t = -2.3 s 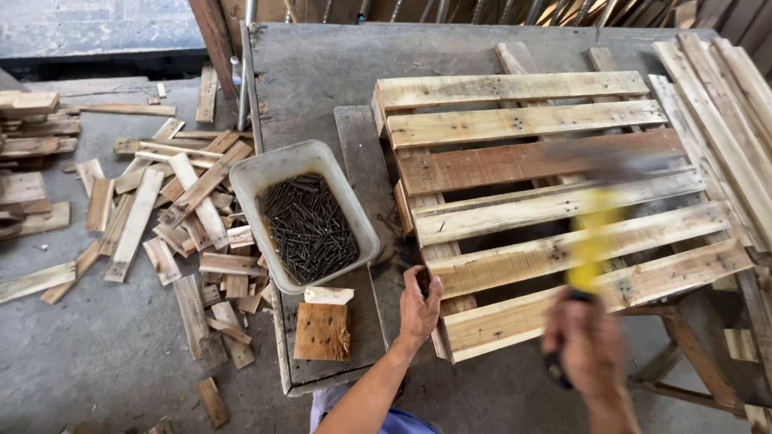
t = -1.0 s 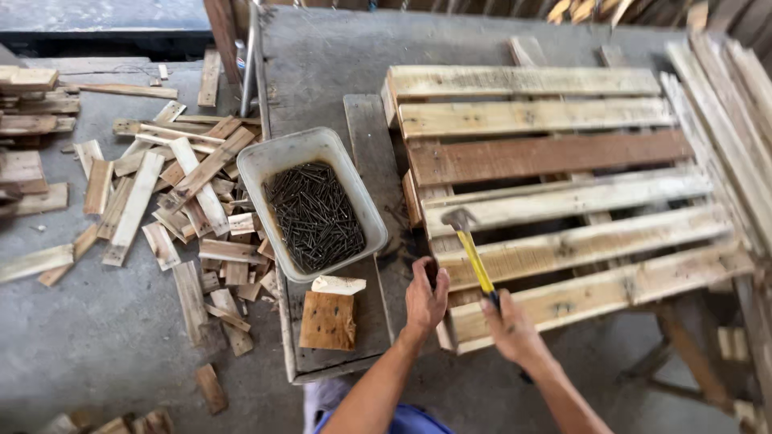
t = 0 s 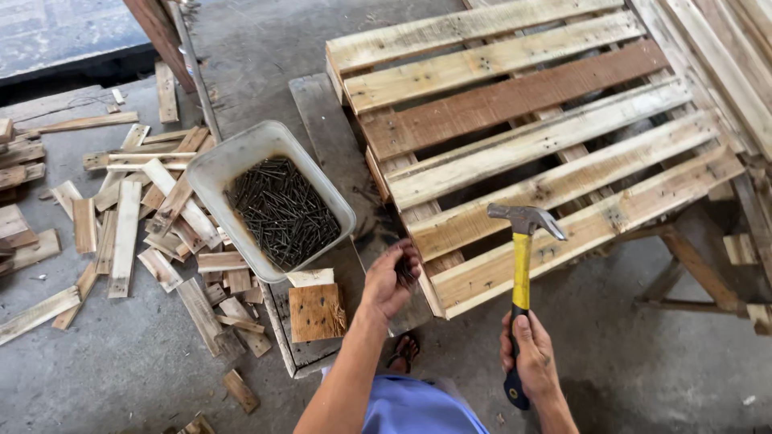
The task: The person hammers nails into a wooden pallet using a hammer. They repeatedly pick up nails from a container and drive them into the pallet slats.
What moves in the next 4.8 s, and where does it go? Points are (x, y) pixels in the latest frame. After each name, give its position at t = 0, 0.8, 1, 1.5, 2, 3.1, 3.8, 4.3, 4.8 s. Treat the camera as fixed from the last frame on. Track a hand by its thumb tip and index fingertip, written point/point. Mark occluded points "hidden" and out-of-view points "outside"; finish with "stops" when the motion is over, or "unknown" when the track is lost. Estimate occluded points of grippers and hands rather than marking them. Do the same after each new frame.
claw hammer with yellow and black handle: (521, 283) (488, 306) (487, 304) (485, 304) (484, 303) (533, 288) (505, 280) (502, 279) (508, 288)
handful of dark nails: (404, 268) (390, 230) (408, 238) (402, 236) (411, 225) (430, 239) (434, 238) (402, 232) (405, 233)
single dark nail: hidden hidden hidden (419, 207) (426, 220) (442, 234) (446, 234) (449, 240) hidden
left hand: (397, 248)/(406, 242) (409, 223)/(410, 222) (421, 242)/(421, 241) (412, 214)/(421, 209) (429, 227)/(426, 221) (443, 239)/(444, 230) (446, 239)/(449, 230) (425, 225)/(406, 217) (425, 227)/(417, 214)
right hand: (520, 318)/(506, 324) (484, 332)/(481, 346) (482, 332)/(479, 345) (481, 331)/(477, 345) (479, 330)/(476, 344) (527, 331)/(522, 320) (521, 310)/(531, 317) (526, 307)/(538, 308) (529, 317)/(540, 321)

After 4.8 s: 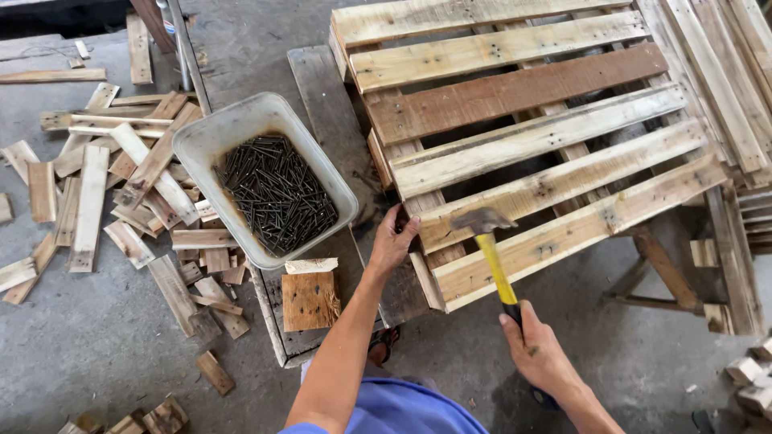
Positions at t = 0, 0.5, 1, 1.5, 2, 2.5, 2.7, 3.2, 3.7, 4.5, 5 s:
claw hammer with yellow and black handle: (502, 282) (508, 284) (499, 289) (496, 295) (487, 306) (471, 312) (490, 317) (483, 322) (489, 310) (512, 296) (521, 297)
handful of dark nails: (401, 221) (400, 224) (404, 224) (399, 247) (395, 268) (391, 288) (391, 287) (389, 257) (414, 263) (420, 266) (420, 259)
single dark nail: hidden hidden hidden hidden hidden hidden hidden (408, 247) (426, 253) (432, 254) (433, 250)
left hand: (422, 216)/(413, 202) (422, 218)/(413, 202) (422, 217)/(409, 200) (430, 222)/(427, 213) (431, 226)/(431, 222) (391, 257)/(397, 260) (387, 265)/(394, 264) (407, 248)/(407, 247) (427, 256)/(423, 250) (432, 256)/(430, 252) (436, 255)/(433, 246)
right hand: (522, 312)/(531, 316) (522, 321)/(528, 323) (507, 327)/(516, 331) (497, 333)/(506, 344) (478, 338)/(480, 350) (462, 339)/(462, 346) (479, 347)/(472, 352) (476, 352)/(479, 362) (493, 346)/(493, 351) (527, 335)/(537, 335) (525, 341)/(524, 345)

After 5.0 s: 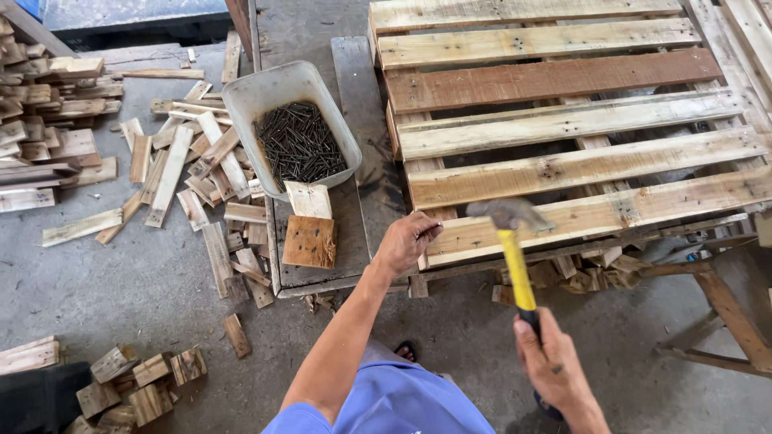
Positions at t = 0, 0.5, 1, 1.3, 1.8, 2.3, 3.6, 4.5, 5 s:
claw hammer with yellow and black handle: (520, 280) (488, 302) (531, 280) (511, 265) (520, 249) (524, 251) (586, 295) (724, 350) (504, 287)
handful of dark nails: (425, 233) (419, 229) (420, 234) (426, 232) hidden hidden hidden hidden (375, 253)
left hand: (440, 231)/(439, 223) (436, 223)/(435, 218) (436, 226)/(436, 223) (440, 226)/(440, 218) (441, 266)/(418, 214) (439, 266)/(422, 212) (438, 265)/(423, 212) (438, 266)/(422, 214) (402, 254)/(384, 233)
right hand: (518, 323)/(519, 332) (486, 335)/(499, 349) (521, 323)/(520, 325) (520, 306)/(526, 315) (530, 295)/(533, 300) (533, 299)/(536, 300) (548, 316)/(554, 310) (681, 326)/(659, 312) (500, 319)/(509, 332)

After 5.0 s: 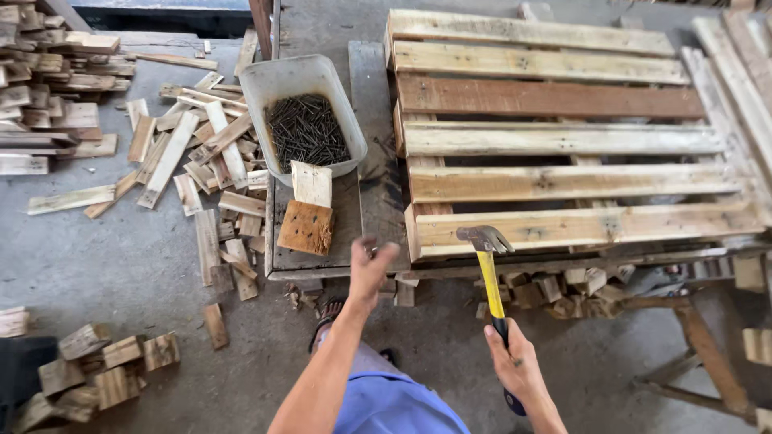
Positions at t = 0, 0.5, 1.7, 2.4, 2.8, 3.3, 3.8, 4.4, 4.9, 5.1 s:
claw hammer with yellow and black handle: (493, 295) (474, 295) (475, 294) (472, 293) (476, 295) (486, 276) (510, 266) (483, 279) (489, 280) (629, 280)
handful of dark nails: (370, 250) (374, 253) (407, 204) (419, 204) (428, 217) (430, 222) (433, 220) (396, 224) stops
single dark nail: hidden hidden (429, 198) (440, 209) (440, 215) (445, 219) stops
left hand: (397, 253)/(381, 231) (375, 236)/(382, 237) (429, 205)/(429, 190) (443, 210)/(441, 204) (435, 213)/(440, 210) (442, 219)/(443, 215) (443, 219)/(444, 215) (418, 219)/(405, 207) stops
right hand: (488, 326)/(495, 341) (466, 325)/(467, 335) (464, 319)/(459, 330) (458, 317)/(455, 328) (464, 319)/(461, 330) (482, 308)/(487, 319) (500, 309)/(503, 319) (487, 308)/(494, 312) (490, 310)/(495, 316) (595, 329)/(581, 329)

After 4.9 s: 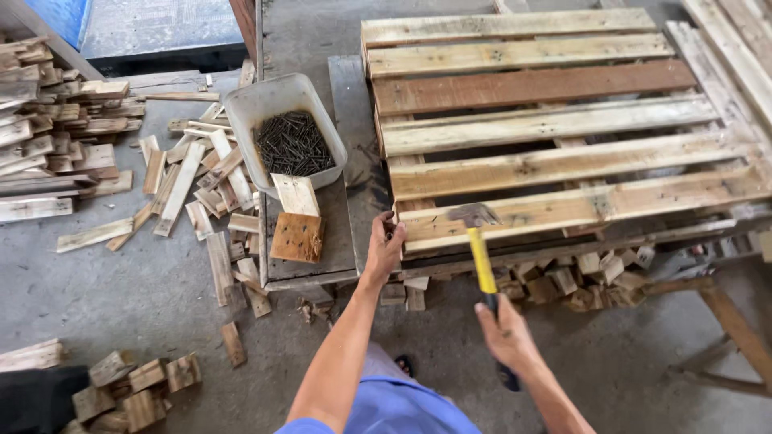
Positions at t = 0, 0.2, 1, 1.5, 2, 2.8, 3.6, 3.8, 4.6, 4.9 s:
claw hammer with yellow and black handle: (485, 272) (625, 257) (482, 294) (482, 296) (476, 301) (468, 324) (467, 328) (469, 328) (454, 325) (509, 340)
handful of dark nails: (388, 227) (390, 229) (397, 237) (401, 241) (397, 239) hidden (291, 149) (292, 154) (278, 130) (419, 175)
left hand: (406, 219)/(395, 207) (407, 220)/(398, 207) (411, 236)/(399, 221) (415, 239)/(403, 223) (414, 237)/(401, 221) (333, 163)/(309, 150) (297, 136)/(301, 138) (293, 126)/(297, 141) (277, 102)/(277, 108) (419, 147)/(423, 149)
right hand: (489, 303)/(496, 309) (595, 312)/(582, 313) (476, 326)/(487, 327) (474, 327)/(486, 328) (468, 334)/(480, 337) (437, 329)/(446, 333) (429, 337)/(439, 339) (425, 336)/(436, 339) (444, 357)/(455, 357) (503, 370)/(508, 367)

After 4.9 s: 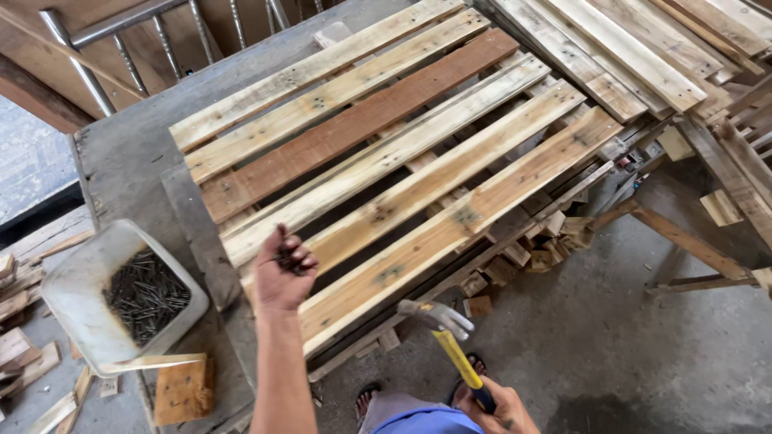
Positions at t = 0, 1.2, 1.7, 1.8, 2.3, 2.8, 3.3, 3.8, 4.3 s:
claw hammer with yellow and black handle: (461, 364) (551, 241) (548, 225) (524, 236) (649, 199) (697, 197) (669, 200) (693, 215) (694, 217)
handful of dark nails: (288, 258) (448, 220) (453, 221) (452, 221) (399, 235) (398, 235) (397, 238) (400, 241) (404, 241)
left hand: (274, 231)/(280, 230) (458, 218)/(459, 209) (461, 219)/(464, 211) (462, 216)/(464, 211) (409, 224)/(407, 215) (407, 223)/(405, 216) (406, 224)/(404, 217) (408, 227)/(407, 220) (413, 227)/(412, 221)
right hand: (466, 401)/(470, 394) (561, 284)/(555, 266) (554, 267)/(561, 265) (548, 269)/(557, 266) (585, 246)/(591, 256) (601, 240)/(606, 238) (597, 248)/(604, 241) (601, 260)/(612, 252) (597, 266)/(606, 255)

